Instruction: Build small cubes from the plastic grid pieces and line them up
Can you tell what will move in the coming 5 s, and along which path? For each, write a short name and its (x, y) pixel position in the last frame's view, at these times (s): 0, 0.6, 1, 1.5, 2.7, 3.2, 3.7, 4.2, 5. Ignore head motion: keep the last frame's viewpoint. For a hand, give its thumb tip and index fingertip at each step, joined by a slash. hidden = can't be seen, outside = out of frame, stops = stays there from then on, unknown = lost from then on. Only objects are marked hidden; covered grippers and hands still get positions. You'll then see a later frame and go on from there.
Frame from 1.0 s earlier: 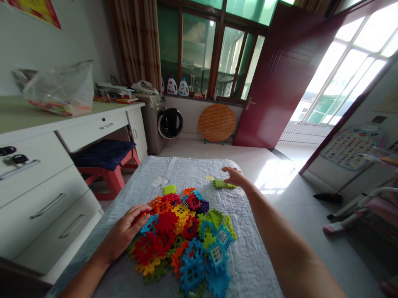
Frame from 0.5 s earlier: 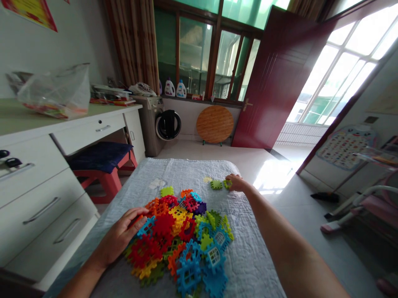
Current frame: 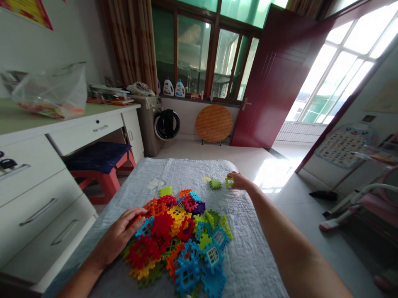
blue window grid piece: (195, 196) (195, 196) (195, 196) (195, 196) (195, 196) (195, 196) (195, 196) (195, 196) (202, 187)

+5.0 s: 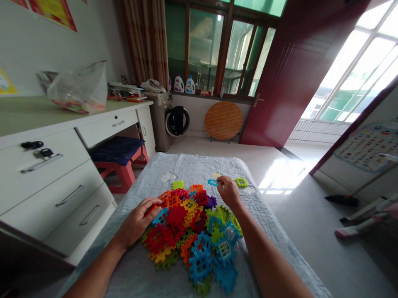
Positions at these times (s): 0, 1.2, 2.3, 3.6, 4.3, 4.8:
blue window grid piece: (213, 182) (204, 192) (218, 198) (215, 181) stops
right hand: (219, 186)/(214, 184) (206, 191)/(206, 188) (222, 205)/(214, 193) (217, 183)/(214, 169) (217, 189)/(213, 179) (199, 190)/(195, 184)

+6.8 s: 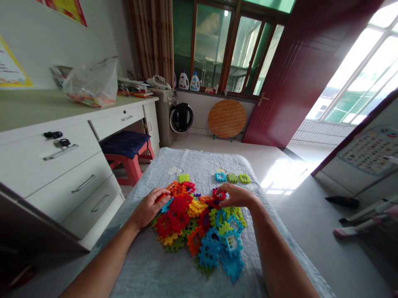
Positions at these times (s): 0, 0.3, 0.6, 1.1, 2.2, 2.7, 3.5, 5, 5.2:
red window grid piece: (220, 195) (220, 196) (220, 197) (225, 190) (225, 198) (215, 192) hidden (228, 184) (232, 188)
right hand: (220, 204)/(216, 197) (222, 207)/(218, 201) (227, 204)/(219, 197) (226, 195)/(221, 191) (223, 192)/(219, 193) (214, 186)/(211, 183) (212, 195)/(211, 191) (226, 191)/(223, 181) (228, 191)/(228, 184)

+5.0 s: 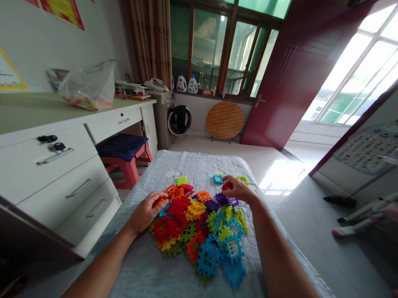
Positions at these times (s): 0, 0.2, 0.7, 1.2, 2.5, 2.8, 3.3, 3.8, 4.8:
red window grid piece: (227, 186) (230, 190) (216, 198) (223, 194) (209, 176) (205, 179) stops
right hand: (225, 193)/(222, 183) (227, 193)/(226, 186) (214, 206)/(210, 197) (221, 199)/(220, 184) (210, 184)/(208, 167) (207, 182)/(205, 167) (207, 185)/(203, 173) (208, 182)/(205, 169) (217, 201)/(215, 197)

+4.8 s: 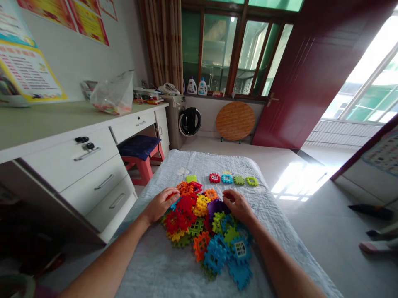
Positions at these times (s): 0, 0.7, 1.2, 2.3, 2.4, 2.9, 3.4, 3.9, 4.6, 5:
red window grid piece: hidden hidden hidden (211, 207) (212, 209) (217, 204) (231, 199) (237, 192) (230, 198) (235, 195)
lime green solid grid piece: (191, 179) (193, 179) (203, 186) (198, 193) stops
left hand: (178, 195)/(181, 194) (195, 184)/(196, 183) (203, 191)/(211, 189) (166, 204)/(168, 200) stops
right hand: (224, 199)/(222, 195) (222, 202)/(221, 200) (222, 202)/(220, 199) (217, 216)/(207, 207) (216, 216)/(209, 208) (221, 202)/(219, 201) (227, 200)/(229, 201) (239, 195)/(236, 195) (233, 205)/(234, 207) (241, 190)/(238, 193)

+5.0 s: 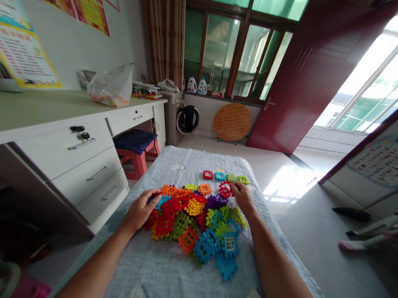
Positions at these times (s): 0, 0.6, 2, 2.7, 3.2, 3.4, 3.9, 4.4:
red window grid piece: (226, 190) (226, 192) (227, 191) (226, 189) (224, 191) (223, 191) (213, 172) (208, 173)
right hand: (232, 186)/(229, 190) (227, 191)/(228, 190) (228, 197)/(225, 188) (226, 195)/(225, 184) (228, 195)/(219, 184) (225, 194)/(219, 189) (213, 179)/(212, 170) (206, 180)/(207, 172)

